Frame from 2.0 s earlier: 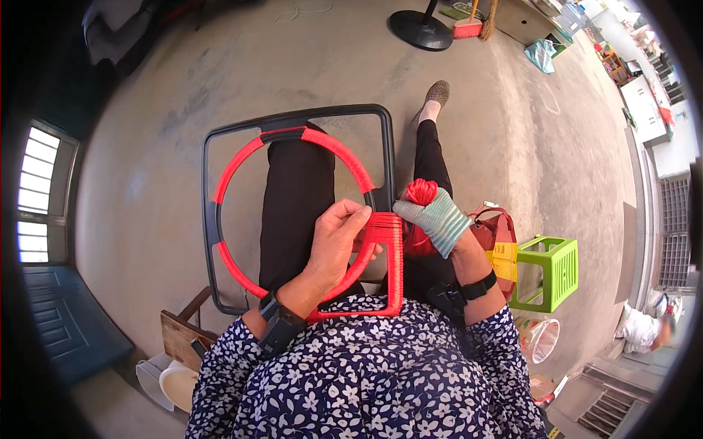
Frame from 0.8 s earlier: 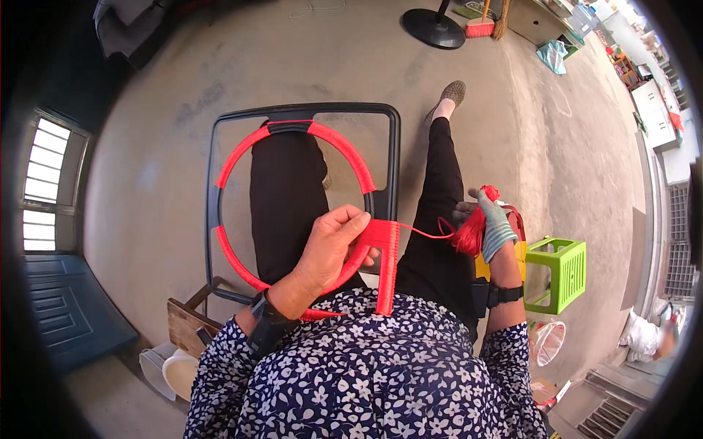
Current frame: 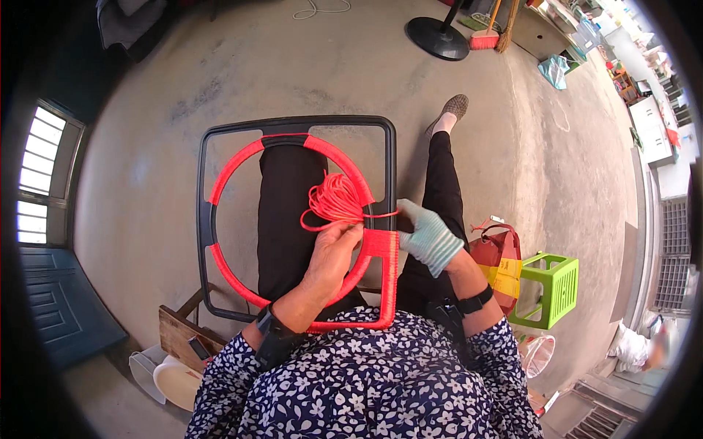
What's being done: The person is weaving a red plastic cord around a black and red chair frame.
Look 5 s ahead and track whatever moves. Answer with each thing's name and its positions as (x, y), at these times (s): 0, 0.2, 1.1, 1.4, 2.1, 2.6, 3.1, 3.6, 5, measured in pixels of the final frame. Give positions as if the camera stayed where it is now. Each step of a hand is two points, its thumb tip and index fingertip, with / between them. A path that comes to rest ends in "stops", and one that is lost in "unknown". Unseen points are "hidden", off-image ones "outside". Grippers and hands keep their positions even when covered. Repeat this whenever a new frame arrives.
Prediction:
bundle of red plastic cord: (337, 201) (344, 204) (428, 262) (442, 248) (544, 267) (410, 280) (354, 211) (482, 225) (394, 201)
left hand: (358, 224)/(367, 216) (356, 218)/(372, 222) (380, 242)/(386, 252) (371, 230)/(375, 229) (373, 228)/(376, 240) (364, 231)/(372, 229) (364, 242)/(367, 228) (364, 225)/(366, 224) (634, 293)/(610, 294)
right hand: (389, 230)/(387, 214) (393, 233)/(393, 218) (411, 240)/(405, 246) (444, 214)/(435, 226) (566, 255)/(558, 256) (392, 270)/(382, 241) (366, 240)/(364, 198) (489, 232)/(489, 221) (376, 216)/(373, 213)

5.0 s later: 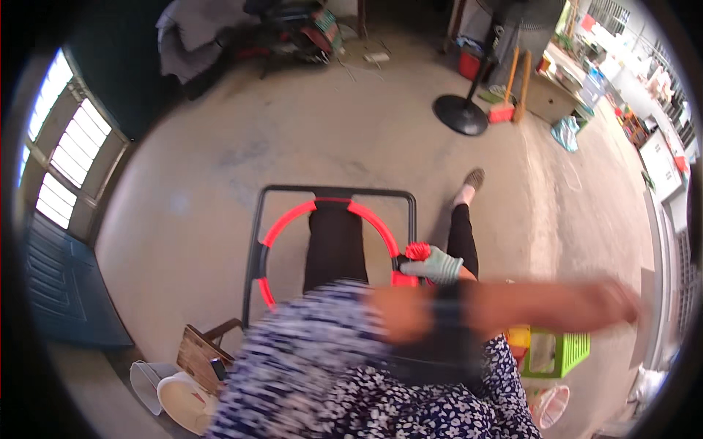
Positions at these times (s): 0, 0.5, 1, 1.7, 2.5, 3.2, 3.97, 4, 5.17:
bundle of red plastic cord: (417, 257) (418, 270) (416, 267) (390, 262) (400, 263) (420, 277) (399, 246) (393, 242) (513, 288)
left hand: (593, 286)/(577, 295) outside outside (578, 313)/(589, 362) (564, 279)/(583, 324) (375, 263)/(376, 262) (373, 261)/(386, 260) (370, 261)/(383, 257) (392, 275)/(395, 281)
right hand: (402, 268)/(399, 266) (394, 268)/(395, 266) (393, 263)/(392, 263) (406, 272)/(403, 268) (410, 261)/(412, 260) (401, 264)/(395, 268) (415, 266)/(412, 244) (409, 268)/(403, 247) (531, 270)/(519, 263)

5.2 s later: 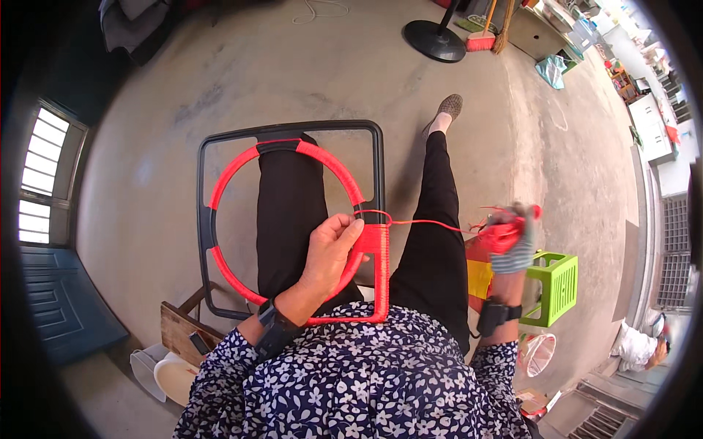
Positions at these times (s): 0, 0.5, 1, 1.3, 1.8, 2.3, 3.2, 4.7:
black and red chair frame: (291, 222) (294, 220) (304, 213) (295, 219) (296, 216) (291, 215) stops
bundle of red plastic cord: (504, 233) (420, 242) (553, 267) (443, 245) (338, 200) (442, 220) (424, 226) (452, 187)
left hand: (359, 221)/(364, 228) (364, 221)/(365, 224) (363, 213)/(365, 222) (354, 217)/(362, 220) (338, 214)/(337, 198) (351, 213)/(352, 208) (353, 210)/(359, 220) (354, 212)/(358, 202)
right hand: (525, 214)/(511, 204) (394, 249)/(399, 255) (573, 258)/(564, 254) (438, 255)/(442, 244) (390, 206)/(417, 161) (444, 219)/(449, 212) (435, 186)/(428, 206) (505, 191)/(485, 176)

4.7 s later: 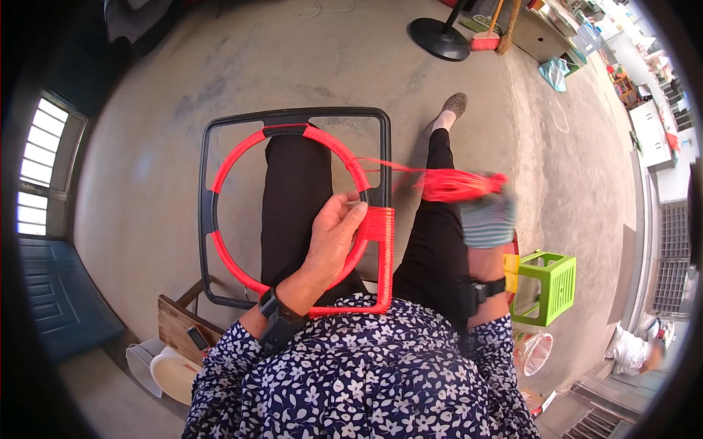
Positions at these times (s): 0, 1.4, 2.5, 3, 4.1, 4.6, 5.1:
bundle of red plastic cord: (459, 185) (547, 259) (420, 200) (479, 232) (422, 226) (420, 237) (410, 179)
left hand: (361, 206)/(365, 196) (368, 208)/(371, 219) (350, 203)/(344, 186) (364, 205)/(369, 207) (369, 207)/(373, 216) (372, 219)/(373, 229) (351, 202)/(363, 192)
right hand: (511, 192)/(492, 176) (565, 245)/(554, 239) (421, 190)/(428, 185) (474, 236)/(479, 232) (396, 208)/(399, 216) (396, 219)/(396, 228) (424, 196)/(427, 165)

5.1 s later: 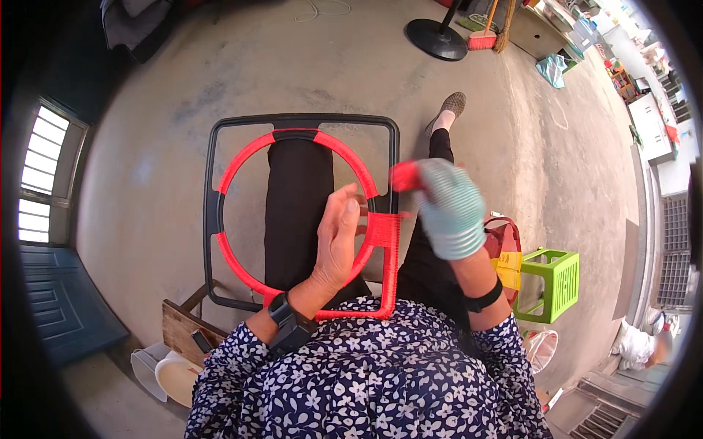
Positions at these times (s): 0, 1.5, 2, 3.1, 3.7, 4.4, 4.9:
bundle of red plastic cord: (409, 178) (418, 239) (431, 242) (345, 193) (467, 213) (433, 221) (434, 222)
left hand: (351, 202)/(362, 192) (365, 210)/(370, 204) (373, 214)/(373, 210) (340, 204)/(341, 191) (359, 203)/(366, 202) (361, 205)/(367, 208) (369, 207)/(371, 213)
right hand: (423, 194)/(425, 163) (402, 213)/(401, 221) (419, 227)/(420, 231) (418, 179)/(435, 151) (470, 213)/(474, 210) (438, 183)/(435, 198) (433, 184)/(428, 198)

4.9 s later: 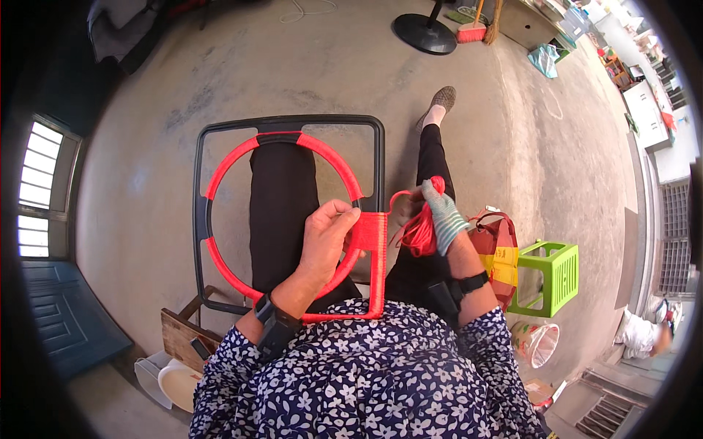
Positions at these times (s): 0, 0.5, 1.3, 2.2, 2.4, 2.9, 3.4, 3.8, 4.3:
bundle of red plastic cord: (424, 221) (337, 180) (417, 184) (430, 215) (409, 223) (530, 219) (389, 255) (340, 204) (451, 207)
left hand: (355, 210)/(357, 216) (332, 204)/(336, 190) (346, 205)/(356, 201) (353, 209)/(356, 203) (359, 210)/(358, 207) (359, 206)/(366, 215) (346, 217)/(352, 213) (342, 218)/(340, 203) (344, 204)/(351, 205)
right hand: (421, 182)/(417, 197) (384, 196)/(392, 174) (429, 184)/(425, 171) (422, 190)/(419, 197) (392, 205)/(397, 212) (544, 209)/(531, 208) (373, 246)/(366, 216) (359, 216)/(355, 175) (455, 213)/(457, 201)

